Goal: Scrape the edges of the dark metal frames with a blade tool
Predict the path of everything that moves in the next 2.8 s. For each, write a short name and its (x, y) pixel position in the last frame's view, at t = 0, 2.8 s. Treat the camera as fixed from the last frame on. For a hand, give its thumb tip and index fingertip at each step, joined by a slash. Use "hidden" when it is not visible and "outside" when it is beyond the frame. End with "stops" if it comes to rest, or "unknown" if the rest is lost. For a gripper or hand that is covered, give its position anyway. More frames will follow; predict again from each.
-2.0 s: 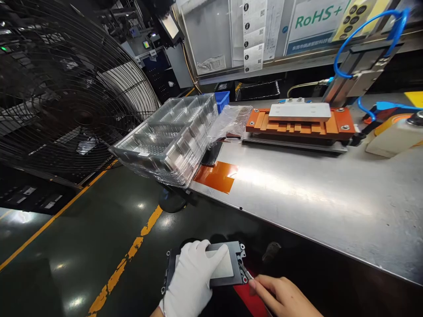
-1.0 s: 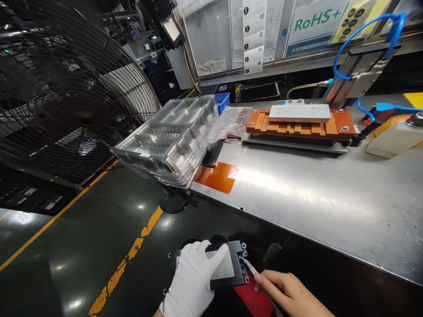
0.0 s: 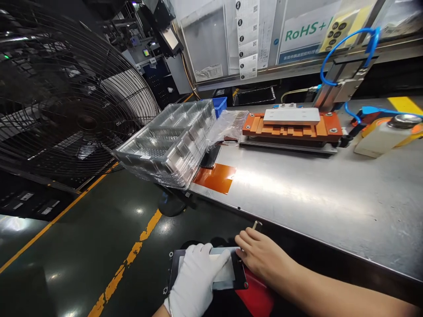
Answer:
dark metal frame with silver panel: (206, 270) (223, 268)
blade tool: (250, 234) (263, 278)
left hand: (207, 276)/(226, 252) (211, 269)/(222, 262)
right hand: (244, 254)/(240, 250) (248, 311)/(260, 293)

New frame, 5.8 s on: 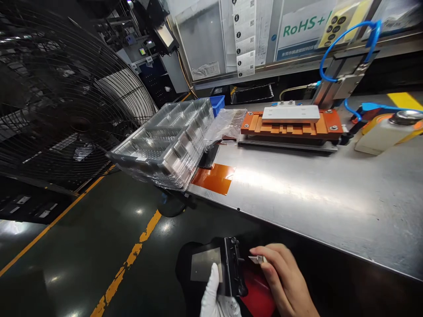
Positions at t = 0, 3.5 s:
dark metal frame with silver panel: (213, 267) (183, 278)
blade tool: (260, 260) (286, 273)
left hand: (209, 266)/(225, 261) (228, 282)/(212, 268)
right hand: (265, 265)/(253, 258) (238, 279)/(253, 272)

